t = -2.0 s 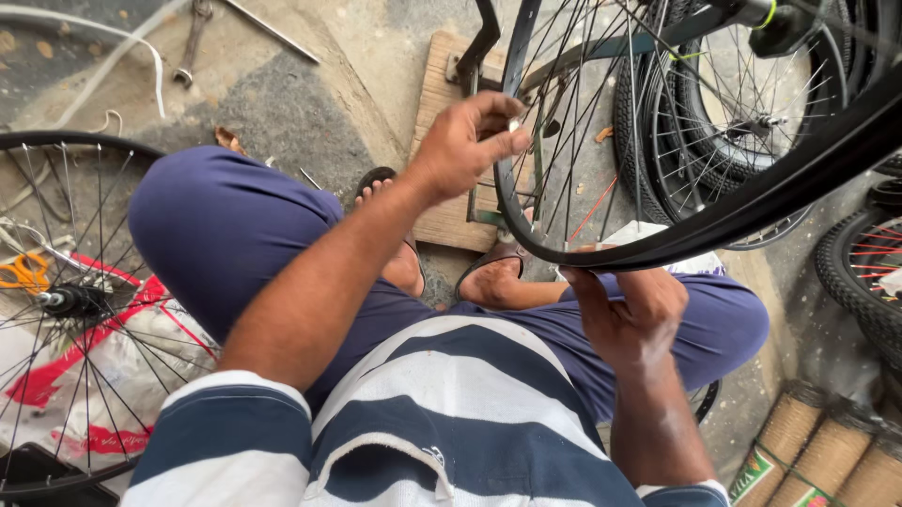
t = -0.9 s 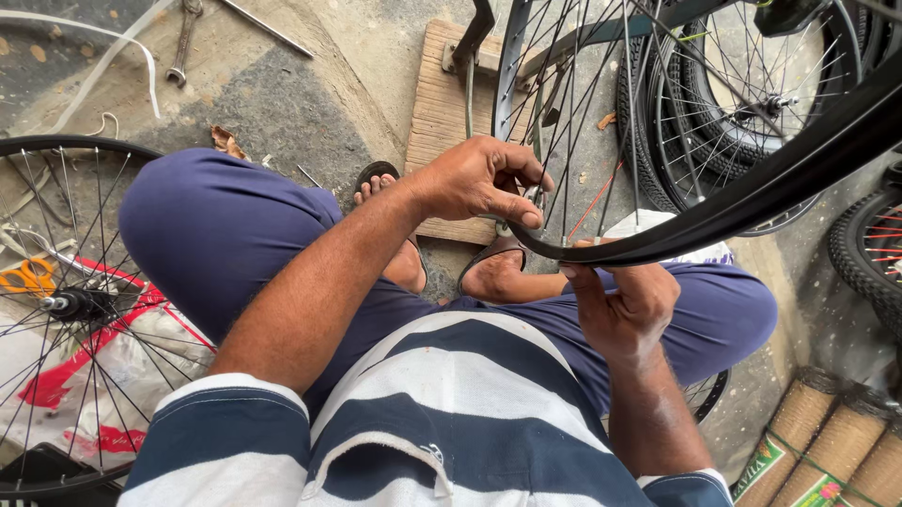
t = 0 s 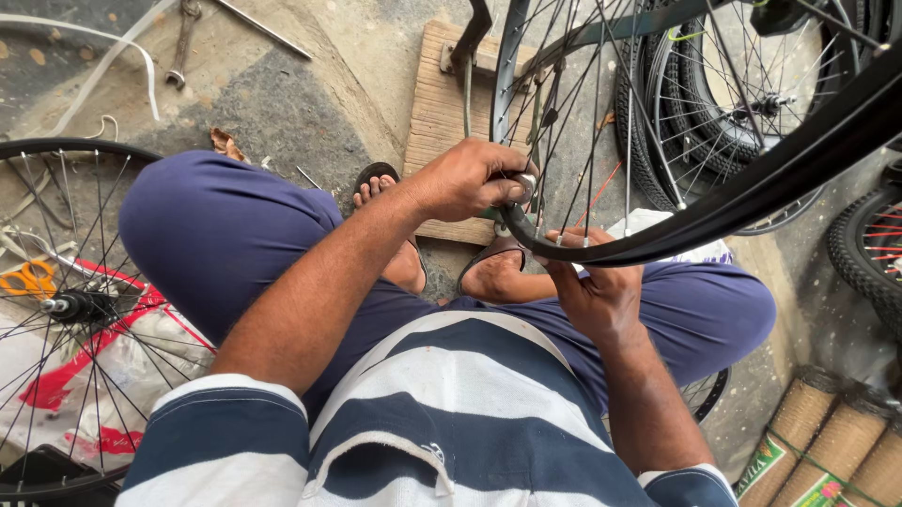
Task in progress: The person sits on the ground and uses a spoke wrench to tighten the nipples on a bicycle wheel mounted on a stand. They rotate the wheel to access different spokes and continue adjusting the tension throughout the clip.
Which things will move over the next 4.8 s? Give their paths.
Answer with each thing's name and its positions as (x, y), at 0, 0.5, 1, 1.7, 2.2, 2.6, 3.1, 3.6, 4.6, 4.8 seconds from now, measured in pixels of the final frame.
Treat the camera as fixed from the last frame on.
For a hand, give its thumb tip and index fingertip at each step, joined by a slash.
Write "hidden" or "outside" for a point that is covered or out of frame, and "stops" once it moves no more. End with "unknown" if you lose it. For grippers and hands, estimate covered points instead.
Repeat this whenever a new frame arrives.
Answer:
black spoked bicycle wheel: (684, 87) (684, 89) (680, 89) (684, 83) (679, 80) (677, 82) (648, 93) (645, 102) (668, 86) (680, 74)
small round metal spoke wrench: (526, 184) (530, 190) (533, 205) (524, 191) (539, 206) (532, 198) (502, 171) (564, 171) (540, 170) (524, 170)
left hand: (520, 194)/(527, 186) (535, 191)/(548, 184) (530, 219)/(545, 210) (531, 201)/(524, 189) (553, 223)/(574, 186) (531, 222)/(551, 204) (453, 146)/(472, 154) (603, 272)/(592, 224) (497, 133)/(505, 125) (533, 126)/(529, 118)
right hand: (544, 250)/(544, 244) (553, 249)/(560, 246) (571, 257)/(578, 247) (545, 251)/(551, 238) (577, 257)/(574, 251) (574, 267)/(582, 240) (507, 176)/(499, 156) (576, 179)/(572, 149) (543, 183)/(545, 152) (532, 181)/(531, 152)

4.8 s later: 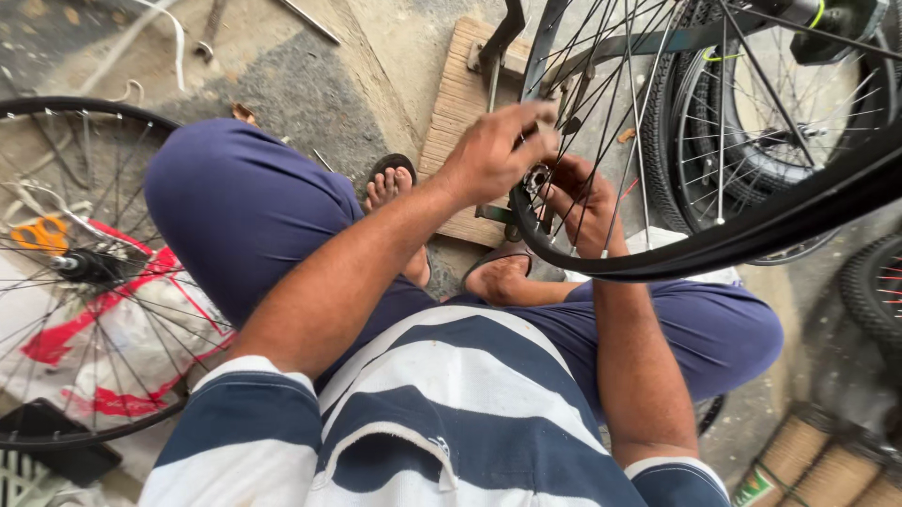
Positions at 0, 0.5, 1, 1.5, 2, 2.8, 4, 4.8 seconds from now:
black spoked bicycle wheel: (705, 99) (720, 96) (720, 82) (724, 89) (733, 84) (732, 80) (725, 84) (731, 61)
small round metal spoke wrench: (537, 179) (545, 176) (542, 184) (548, 211) (572, 227) (598, 192) (557, 201) (553, 188)
left hand: (553, 136)/(549, 127) (555, 168)/(548, 145) (561, 199)/(549, 172) (557, 227)/(547, 195) (557, 233)/(596, 216) (563, 155)/(557, 151) (567, 195)/(549, 170) (568, 196)/(549, 165)
right hand: (544, 191)/(546, 162) (545, 184)/(548, 159) (531, 234)/(544, 224) (541, 254)/(550, 243) (579, 264)/(581, 255) (598, 201)/(599, 179) (543, 226)/(559, 217) (543, 232)/(553, 226)

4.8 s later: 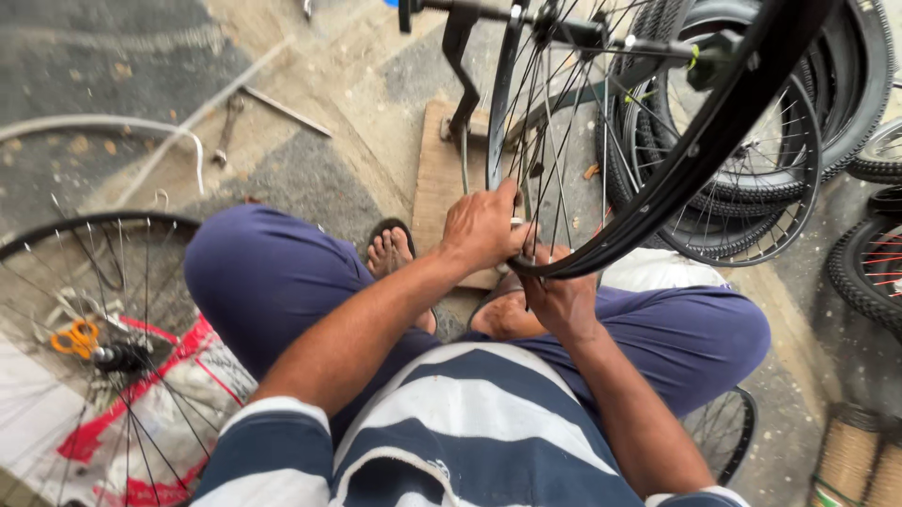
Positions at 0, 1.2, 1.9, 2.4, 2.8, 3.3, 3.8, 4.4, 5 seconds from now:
black spoked bicycle wheel: (641, 101) (636, 135) (598, 160) (611, 143) (620, 128) (622, 124) (625, 127) stops
small round metal spoke wrench: (519, 224) (531, 193) (539, 192) (521, 206) (508, 215) (507, 211) (510, 209) (517, 224) (514, 237)
left hand: (533, 229)/(512, 206) (577, 254)/(582, 224) (493, 283)/(495, 258) (513, 291)/(510, 265) (530, 168)/(505, 114) (528, 180)/(507, 132) (528, 181)/(509, 136) (534, 189)/(513, 151) (518, 161)/(521, 177)
right hand: (517, 263)/(525, 256) (520, 209)/(534, 181) (535, 201)/(542, 179) (521, 220)/(525, 192) (514, 225)/(509, 197) (506, 222)/(509, 205) (495, 210)/(502, 205) (500, 225)/(512, 213) (518, 241)/(509, 224)

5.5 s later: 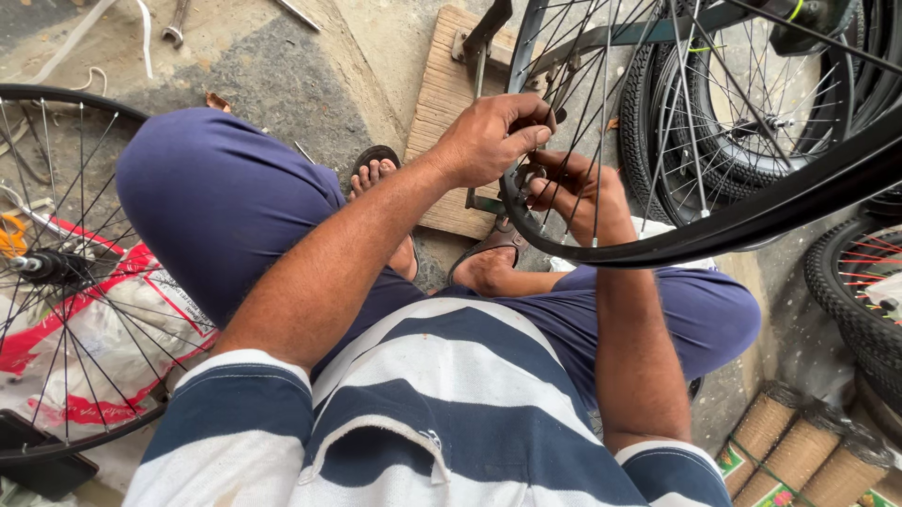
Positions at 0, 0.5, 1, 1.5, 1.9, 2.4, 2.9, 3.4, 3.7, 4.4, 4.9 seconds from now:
black spoked bicycle wheel: (693, 92) (694, 91) (693, 82) (686, 84) (691, 89) (696, 99) (697, 95) (692, 91) (700, 97) (631, 92) (708, 99)
small round metal spoke wrench: (531, 177) (535, 163) (536, 186) (537, 189) (531, 197) (538, 148) (533, 174) (550, 191) (528, 175) (499, 162) (538, 142)
left hand: (549, 130)/(546, 129) (549, 137)/(549, 138) (528, 201)/(556, 184) (547, 208)/(541, 192) (539, 209)/(540, 193) (546, 166)/(551, 151) (532, 191)/(553, 163) (557, 211)/(553, 198) (537, 185)/(520, 158) (495, 180)/(490, 150) (635, 265)/(605, 221)
right hand: (533, 182)/(533, 160) (513, 170)/(536, 167) (535, 235)/(541, 220) (536, 238)/(540, 230) (534, 241)/(539, 229) (549, 238)/(550, 232) (567, 243)/(575, 232) (590, 242)/(592, 231) (551, 242)/(552, 236) (517, 167)/(514, 143) (527, 156)/(537, 126)

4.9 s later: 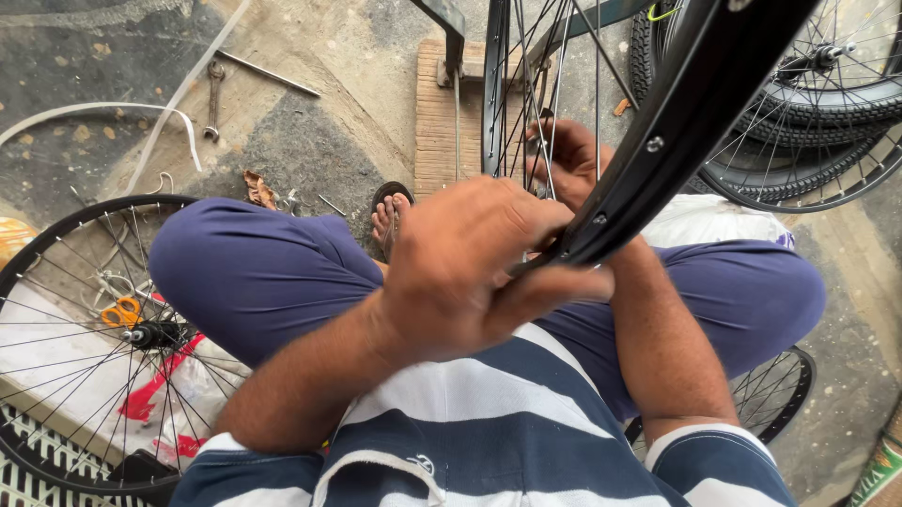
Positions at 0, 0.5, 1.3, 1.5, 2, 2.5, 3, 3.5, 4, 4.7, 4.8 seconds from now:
black spoked bicycle wheel: (620, 87) (635, 99) (633, 98) (627, 99) (630, 97) (652, 87) (656, 68) (632, 57) (628, 63) (652, 61) (649, 60)
small round metal spoke wrench: (537, 144) (551, 139) (549, 139) (548, 141) (537, 148) (505, 191) (519, 199) (518, 183) (520, 212) (511, 174) (530, 161)
left hand: (581, 274)/(550, 232) (487, 252)/(488, 229) (505, 285)/(495, 255) (500, 276)/(494, 248) (501, 286)/(493, 253) (519, 152)/(518, 136) (530, 179)/(511, 146) (531, 206)/(526, 186) (500, 217)/(550, 195) (503, 124)/(502, 105) (507, 128)/(503, 118)
right hand: (528, 161)/(535, 127) (538, 152)/(551, 119) (538, 154)/(548, 125) (536, 156)/(549, 130) (529, 166)/(535, 137) (508, 207)/(511, 170) (515, 225)/(524, 206) (520, 236)/(526, 222) (542, 245)/(549, 241) (517, 189)/(510, 157) (529, 176)/(531, 140)

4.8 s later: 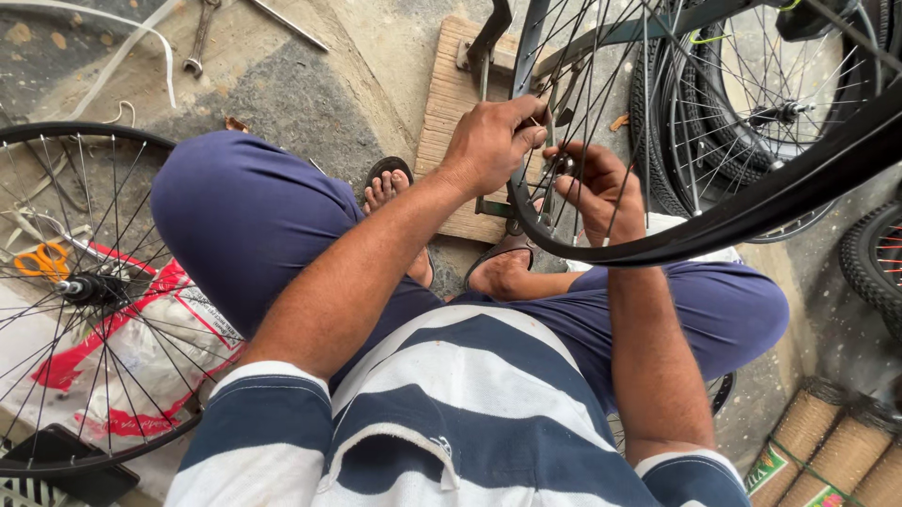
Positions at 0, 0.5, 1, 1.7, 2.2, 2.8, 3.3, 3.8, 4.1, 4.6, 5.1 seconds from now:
black spoked bicycle wheel: (693, 87) (692, 95) (694, 99) (628, 119) (645, 124) (644, 128) (715, 132) (661, 135) (663, 137) (665, 138) (710, 137)
small round metal spoke wrench: (562, 166) (528, 183) (527, 172) (522, 155) (524, 167) (549, 153) (554, 158) (569, 174) stops
left hand: (543, 130)/(539, 120) (546, 140)/(541, 131) (544, 138)/(541, 128) (530, 135)/(531, 126) (538, 144)/(538, 132) (539, 173)/(527, 139) (609, 220)/(589, 185) (511, 251)/(518, 224) (513, 255)/(521, 228) (518, 256)/(523, 231) (610, 299)/(582, 255)
right hand: (560, 181)/(565, 146) (550, 191)/(528, 162) (511, 175)/(519, 159) (527, 164)/(529, 142) (527, 170)/(526, 159) (539, 177)/(540, 141) (555, 163)/(558, 144) (574, 177)/(580, 158) (573, 176)/(579, 158) (573, 177)/(577, 162) (577, 169)/(582, 156)

